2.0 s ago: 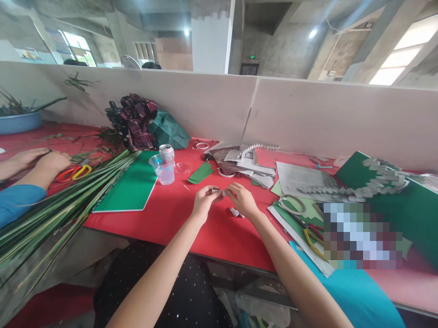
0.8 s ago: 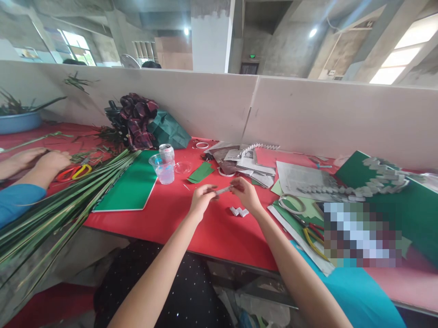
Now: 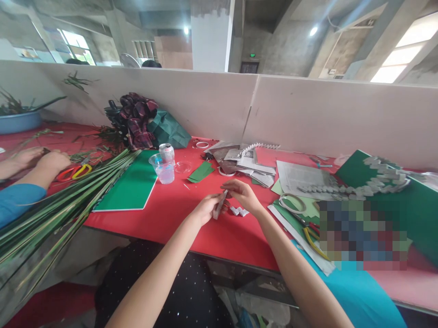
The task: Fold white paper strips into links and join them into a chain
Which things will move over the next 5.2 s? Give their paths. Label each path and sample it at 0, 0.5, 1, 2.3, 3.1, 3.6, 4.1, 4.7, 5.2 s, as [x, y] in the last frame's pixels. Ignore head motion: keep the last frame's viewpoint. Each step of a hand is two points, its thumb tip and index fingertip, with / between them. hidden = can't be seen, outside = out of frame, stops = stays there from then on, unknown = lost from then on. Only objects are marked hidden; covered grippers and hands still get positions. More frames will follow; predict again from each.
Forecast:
white paper strip link: [221, 202] [222, 200] [224, 198] [223, 200] [224, 199] [227, 196] [228, 192] [229, 192] [228, 196]
right hand: [230, 193]/[224, 186] [229, 187]/[228, 193] [228, 192]/[228, 197] [228, 186]/[229, 193] [227, 189]/[227, 192] [230, 187]/[230, 192] [230, 185]/[230, 190] [232, 184]/[229, 181] [231, 187]/[225, 184]

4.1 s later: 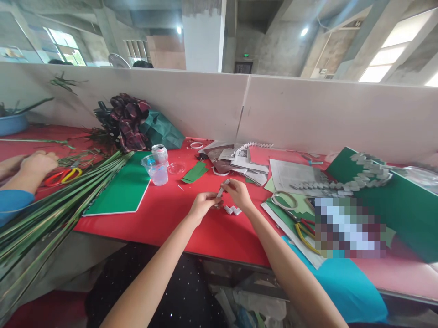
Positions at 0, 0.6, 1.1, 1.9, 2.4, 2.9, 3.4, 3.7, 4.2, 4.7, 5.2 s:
right hand: [222, 184]/[223, 189] [225, 183]/[222, 181] [224, 187]/[218, 183] [227, 190]/[218, 183] [231, 187]/[223, 178] [224, 190]/[219, 182] [221, 188]/[217, 182] [224, 189]/[215, 187] [220, 188]/[216, 184] [219, 190]/[215, 186] [221, 191]/[219, 194]

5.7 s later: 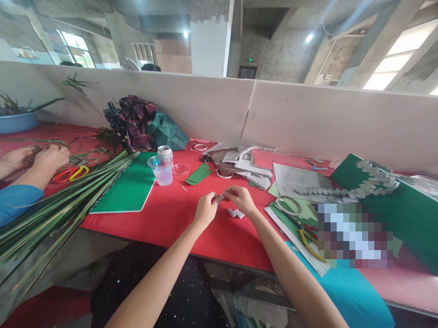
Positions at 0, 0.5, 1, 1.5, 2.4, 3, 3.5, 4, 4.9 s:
white paper strip link: [220, 198] [218, 198] [220, 195] [221, 193] [220, 193] [238, 178] [237, 179] [232, 183] [233, 183]
short zigzag paper chain: [236, 214] [236, 214] [236, 214] [236, 214] [236, 214] [236, 214] [221, 198] [217, 189] [216, 194]
left hand: [221, 197]/[221, 203] [220, 195]/[220, 196] [225, 200]/[220, 187] [221, 195]/[223, 193] [219, 196]/[222, 195] [230, 207]/[226, 191] [226, 202]/[222, 199] [220, 191]/[220, 186] [218, 193]/[215, 194]
right hand: [224, 193]/[224, 197] [221, 196]/[220, 198] [222, 193]/[222, 192] [224, 192]/[224, 192] [222, 194]/[222, 192] [240, 178]/[239, 176] [239, 179]/[238, 179] [234, 183]/[233, 185] [234, 183]/[231, 182]

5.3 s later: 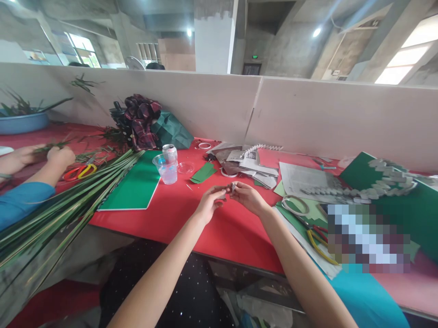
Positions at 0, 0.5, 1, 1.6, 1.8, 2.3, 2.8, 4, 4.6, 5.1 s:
white paper strip link: [233, 187] [234, 186] [232, 185] [232, 184] [233, 183] [233, 185] [232, 187] [231, 188] [234, 186] [241, 182]
right hand: [235, 187]/[233, 188] [236, 187]/[234, 188] [236, 185]/[232, 181] [237, 183]/[231, 185] [236, 183]/[231, 183] [235, 183]/[233, 187] [232, 187]/[232, 190] [232, 191]/[231, 193] [236, 183]/[234, 186] [241, 180]/[239, 185]

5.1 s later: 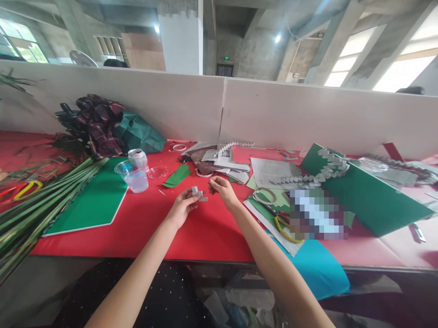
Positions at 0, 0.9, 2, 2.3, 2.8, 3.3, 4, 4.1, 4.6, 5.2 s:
white paper strip link: [211, 181] [206, 183] [212, 180] [205, 183] [200, 187] [201, 188] [202, 191] [202, 191] stops
left hand: [201, 195]/[197, 191] [201, 195]/[198, 189] [201, 195]/[199, 190] [198, 193]/[198, 185] stops
right hand: [210, 180]/[210, 185] [208, 183]/[205, 182] [214, 178]/[212, 180] [206, 182]/[206, 183] [202, 188]/[201, 187] [202, 189]/[201, 189] [203, 192]/[201, 195] [204, 193]/[202, 197] [205, 192]/[202, 195] [204, 189]/[201, 190]

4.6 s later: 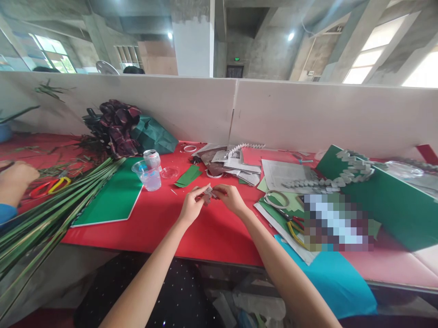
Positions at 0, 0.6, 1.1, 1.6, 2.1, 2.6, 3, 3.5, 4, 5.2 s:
left hand: [210, 195]/[211, 184] [212, 195]/[211, 184] [210, 195]/[210, 185] [210, 195]/[210, 184] [210, 196]/[209, 185] [211, 196]/[210, 185] [213, 197]/[212, 184] [212, 198]/[213, 185] [213, 196]/[210, 183] [206, 191]/[203, 193]

